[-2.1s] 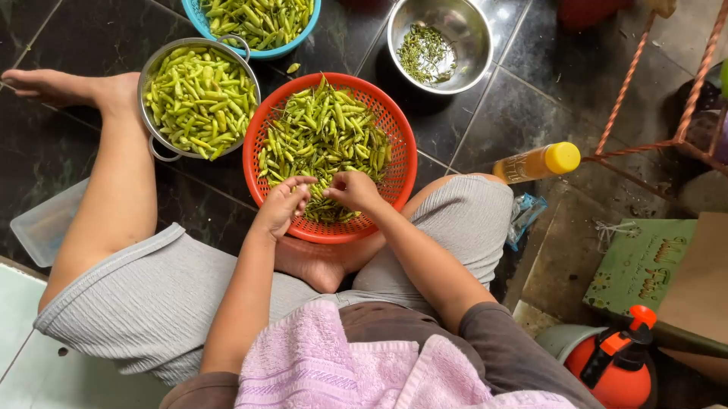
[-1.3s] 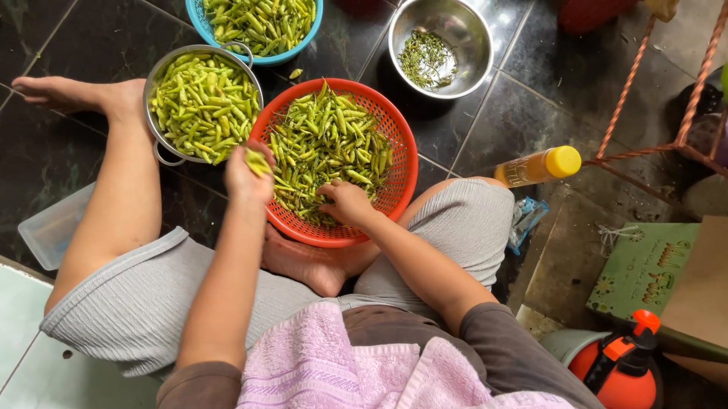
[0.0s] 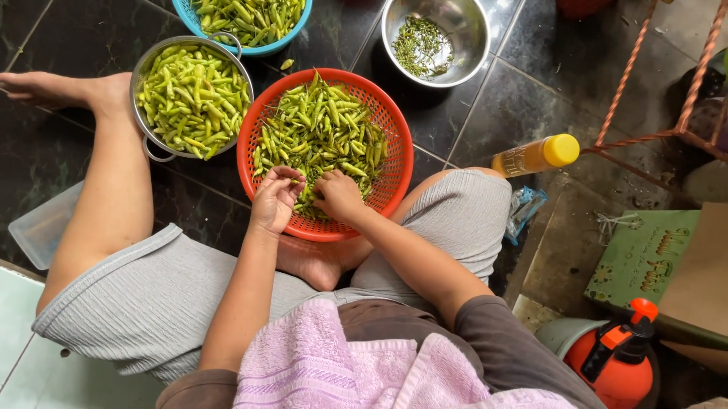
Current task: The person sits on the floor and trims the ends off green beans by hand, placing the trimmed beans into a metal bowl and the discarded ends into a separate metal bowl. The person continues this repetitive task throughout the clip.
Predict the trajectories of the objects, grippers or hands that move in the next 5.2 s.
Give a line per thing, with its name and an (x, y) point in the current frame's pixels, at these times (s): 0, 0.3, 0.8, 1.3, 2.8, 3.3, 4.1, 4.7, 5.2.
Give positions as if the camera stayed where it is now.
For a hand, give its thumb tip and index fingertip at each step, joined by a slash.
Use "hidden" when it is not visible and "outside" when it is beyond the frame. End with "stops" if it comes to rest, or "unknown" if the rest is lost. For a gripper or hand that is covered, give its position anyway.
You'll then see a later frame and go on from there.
handful of green beans: (292, 185) (295, 190) (308, 190) (309, 190) (303, 191) (307, 191) (303, 191) (300, 195) (296, 188)
left hand: (289, 176)/(288, 171) (312, 180)/(307, 176) (307, 177)/(302, 182) (312, 177)/(308, 181) (323, 183)/(316, 179) (316, 179)/(318, 183) (324, 183)/(319, 178) (325, 193)/(322, 190) (302, 175)/(306, 171)
right hand: (312, 203)/(318, 191) (316, 190)/(317, 185) (318, 186)/(318, 180) (320, 179)/(323, 170) (324, 182)/(326, 181) (319, 183)/(319, 179) (320, 176)/(322, 175) (318, 183)/(321, 190) (320, 201)/(320, 194)

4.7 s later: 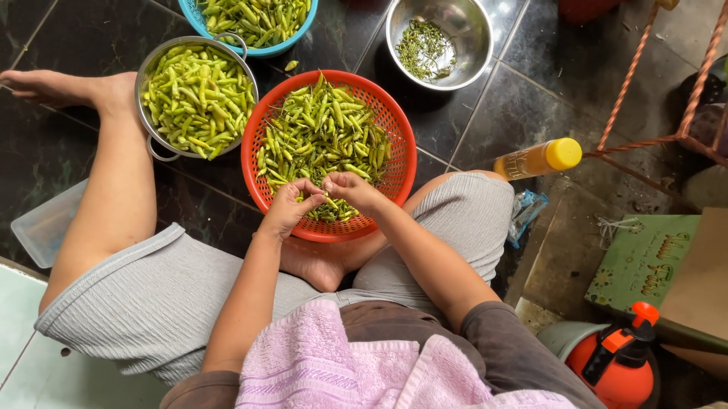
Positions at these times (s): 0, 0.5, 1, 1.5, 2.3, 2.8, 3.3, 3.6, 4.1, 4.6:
handful of green beans: (304, 197) (299, 190) (294, 191) (302, 194) (291, 188) (311, 202) (290, 197) (289, 192) (297, 195) (299, 197)
left hand: (328, 194)/(325, 192) (305, 177)/(309, 172) (308, 178)/(306, 177) (332, 194)/(321, 187) (313, 176)/(311, 178) (310, 175)/(321, 187) (291, 170)/(303, 169) (282, 173)/(290, 172) (286, 177)/(299, 176) (296, 177)/(299, 176)
right hand: (321, 184)/(324, 192) (322, 203)/(322, 196) (324, 182)/(326, 181) (318, 191)/(319, 186) (326, 182)/(325, 172) (327, 183)/(325, 171) (328, 198)/(325, 193) (327, 187)/(331, 183) (338, 196)/(354, 198) (331, 185)/(330, 179)

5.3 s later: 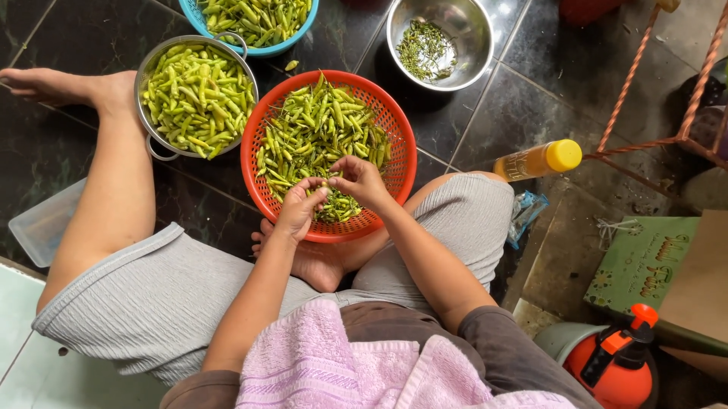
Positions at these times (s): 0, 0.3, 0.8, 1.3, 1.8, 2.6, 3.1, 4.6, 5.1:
left hand: (327, 189)/(325, 181) (315, 183)/(310, 179) (320, 179)/(321, 176) (292, 174)/(294, 173) (324, 182)/(321, 182) (300, 176)/(304, 174) (332, 186)/(327, 182) (303, 184)/(301, 173) (308, 183)/(305, 175)
right hand: (326, 182)/(329, 171) (322, 194)/(323, 177) (329, 173)/(329, 180) (337, 204)/(343, 200) (324, 184)/(326, 174) (334, 192)/(333, 196) (329, 177)/(330, 181) (356, 177)/(350, 164) (335, 187)/(333, 181)

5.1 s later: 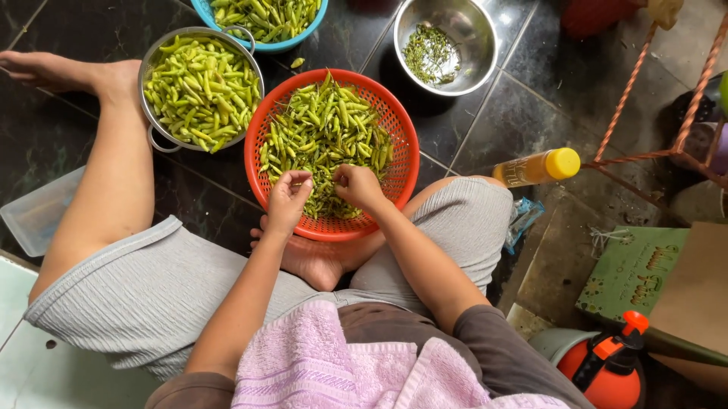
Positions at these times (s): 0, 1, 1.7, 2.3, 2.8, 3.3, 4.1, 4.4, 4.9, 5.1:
handful of green beans: hidden (304, 190) (308, 189) (305, 186) (297, 186) (290, 183) (308, 192) (311, 192) (307, 183) (314, 186)
left hand: (312, 180)/(309, 172) (321, 185)/(320, 180) (331, 191)/(325, 177) (320, 181)/(310, 185) (313, 187)/(307, 186) (289, 171)/(290, 169) (327, 185)/(325, 186) (328, 184)/(328, 187) (320, 173)/(318, 176) (321, 173)/(318, 176)
right hand: (337, 186)/(335, 179) (324, 182)/(324, 184) (324, 187)/(324, 181) (322, 184)/(321, 183) (319, 199)/(324, 197) (318, 204)/(319, 197) (326, 198)/(333, 196) (328, 197)/(333, 199) (326, 180)/(337, 186) (327, 183)/(331, 192)

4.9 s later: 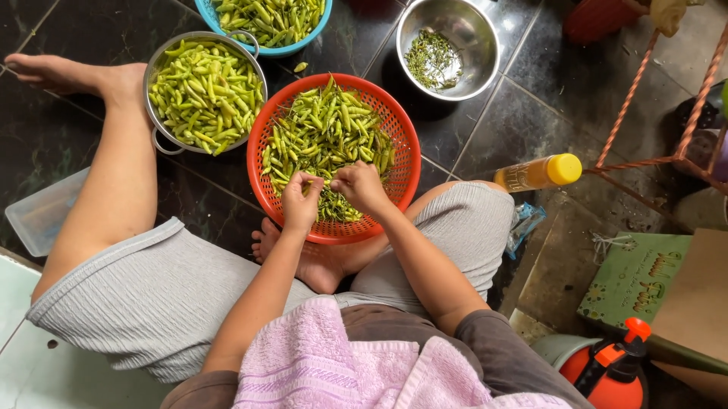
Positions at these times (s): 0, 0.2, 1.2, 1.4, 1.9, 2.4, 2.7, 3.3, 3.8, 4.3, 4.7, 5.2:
handful of green beans: (307, 186) (315, 189) (318, 200) (274, 164) (199, 82) hidden hidden hidden hidden hidden hidden hidden
left hand: (320, 176)/(319, 179) (321, 176)/(319, 179) (335, 193)/(335, 197) (286, 148)/(286, 151) (215, 77)/(200, 63) (351, 246)/(346, 228) (354, 239)/(340, 223) (374, 158)/(370, 153) (351, 160)/(353, 154) (313, 155)/(305, 152) (340, 172)/(335, 169) (349, 168)/(352, 169)
right hand: (326, 183)/(337, 189) (327, 187)/(331, 195) (336, 177)/(334, 185) (353, 180)/(345, 168) (353, 192)/(351, 185) (349, 185)/(349, 180) (352, 183)/(354, 177) (371, 148)/(370, 157) (372, 137)/(369, 145) (362, 165)/(360, 158) (360, 174)/(362, 173) (358, 182)/(361, 169)

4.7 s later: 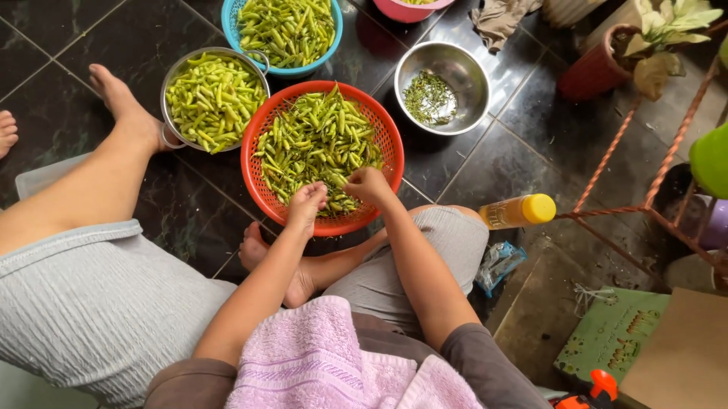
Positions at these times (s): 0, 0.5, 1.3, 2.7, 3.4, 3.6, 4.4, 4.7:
left hand: (326, 187)/(322, 184) (334, 183)/(338, 186) (340, 203)/(342, 207) (194, 196)/(157, 191) (373, 300)/(390, 282) (369, 271)/(376, 253) (158, 153)/(142, 140) (168, 154)/(168, 148)
right hand: (343, 191)/(346, 190) (337, 196)/(343, 185) (327, 194)/(328, 197) (317, 212)/(318, 195) (369, 173)/(371, 166) (364, 178)/(366, 172) (306, 233)/(310, 200) (310, 211)/(316, 206)

